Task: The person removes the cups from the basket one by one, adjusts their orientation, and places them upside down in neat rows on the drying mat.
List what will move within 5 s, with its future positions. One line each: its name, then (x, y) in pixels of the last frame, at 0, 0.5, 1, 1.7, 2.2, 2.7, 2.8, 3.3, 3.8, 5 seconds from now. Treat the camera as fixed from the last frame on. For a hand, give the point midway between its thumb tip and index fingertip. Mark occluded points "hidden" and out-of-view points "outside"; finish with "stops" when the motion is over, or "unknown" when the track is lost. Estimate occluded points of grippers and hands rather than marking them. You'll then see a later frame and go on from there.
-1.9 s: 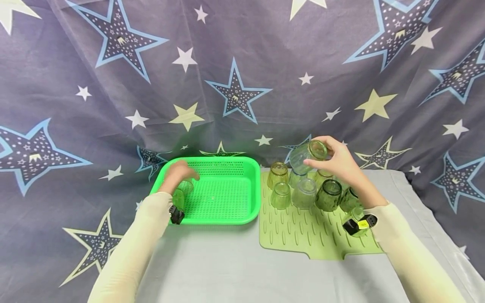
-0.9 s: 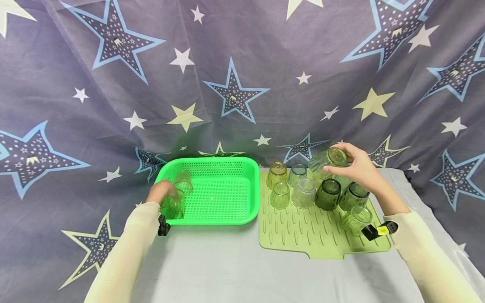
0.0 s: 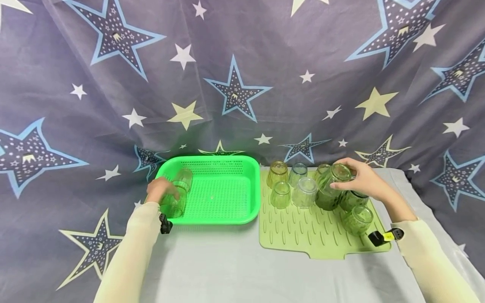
green glass cup: (334, 180) (333, 188) (332, 193) (328, 203) (326, 210) (324, 215) stops
right hand: (324, 175) (323, 182) (322, 187) (317, 196) (316, 203) (313, 209) stops

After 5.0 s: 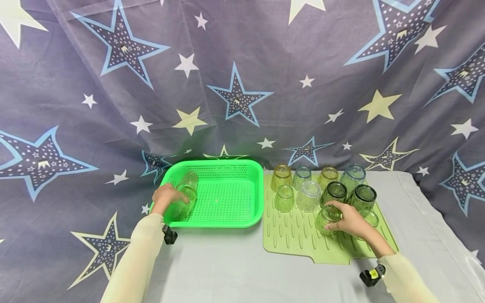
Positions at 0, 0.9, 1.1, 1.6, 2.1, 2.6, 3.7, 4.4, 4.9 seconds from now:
amber glass cup: (182, 203) (200, 179) (209, 174) (225, 161) (239, 150) (248, 145) (274, 150) (288, 157) (287, 159)
left hand: (177, 198) (195, 175) (201, 171) (217, 160) (229, 149) (238, 146) (263, 152) (279, 159) (279, 162)

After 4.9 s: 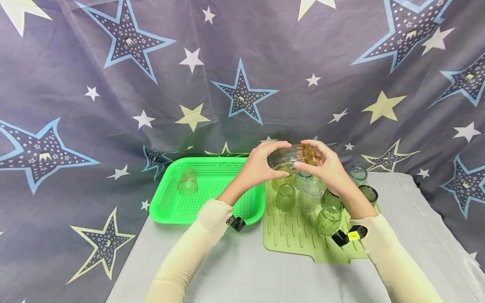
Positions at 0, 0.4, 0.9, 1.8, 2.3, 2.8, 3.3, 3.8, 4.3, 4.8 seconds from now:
amber glass cup: (292, 157) (292, 158) (301, 161) (317, 169) (320, 177) (321, 182) (317, 187) (312, 193) (308, 203) (307, 210)
left hand: (283, 160) (281, 158) (232, 144) (187, 171) (186, 177) stops
right hand: (291, 153) (291, 154) (298, 156) (312, 163) (313, 172) (314, 175) (309, 182) (302, 189) (299, 198) (298, 205)

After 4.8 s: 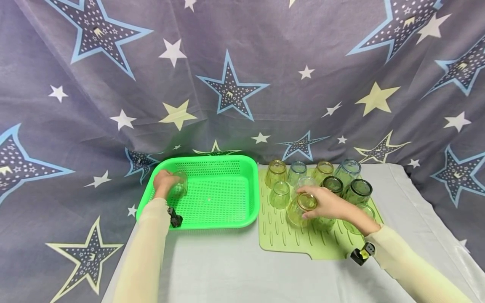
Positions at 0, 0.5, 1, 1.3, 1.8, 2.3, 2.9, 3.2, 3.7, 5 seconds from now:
clear pink glass cup: (178, 183) (179, 184) (178, 184) (179, 184) (178, 184) (179, 184) (178, 184) (179, 185) (181, 186) (206, 156)
left hand: (173, 179) (173, 178) (173, 179) (173, 178) (174, 180) (174, 179) (174, 180) (175, 181) (176, 182) (200, 152)

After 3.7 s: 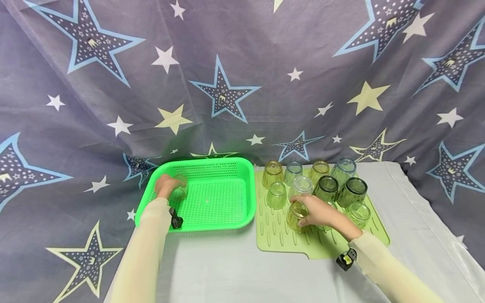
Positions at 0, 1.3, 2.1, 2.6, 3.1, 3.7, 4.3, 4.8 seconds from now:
clear pink glass cup: (178, 189) (201, 158) (226, 149) (243, 153) (254, 157) (266, 159) (273, 158) (279, 157)
left hand: (174, 185) (195, 155) (217, 148) (232, 152) (245, 156) (257, 159) (267, 159) (272, 158)
right hand: (287, 211) (287, 212) (286, 213) (285, 212) (282, 200) (282, 159) (274, 151) (276, 151)

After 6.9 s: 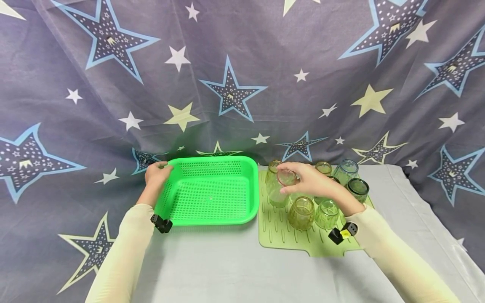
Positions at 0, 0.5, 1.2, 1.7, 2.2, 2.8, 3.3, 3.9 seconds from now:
clear pink glass cup: (281, 185) (279, 192) (277, 199) (279, 199) (279, 199) (277, 205) (275, 212) (274, 215)
left hand: (164, 164) (155, 175) (153, 187) stops
right hand: (272, 180) (269, 186) (268, 192) (270, 192) (270, 193) (267, 198) (265, 206) (264, 212)

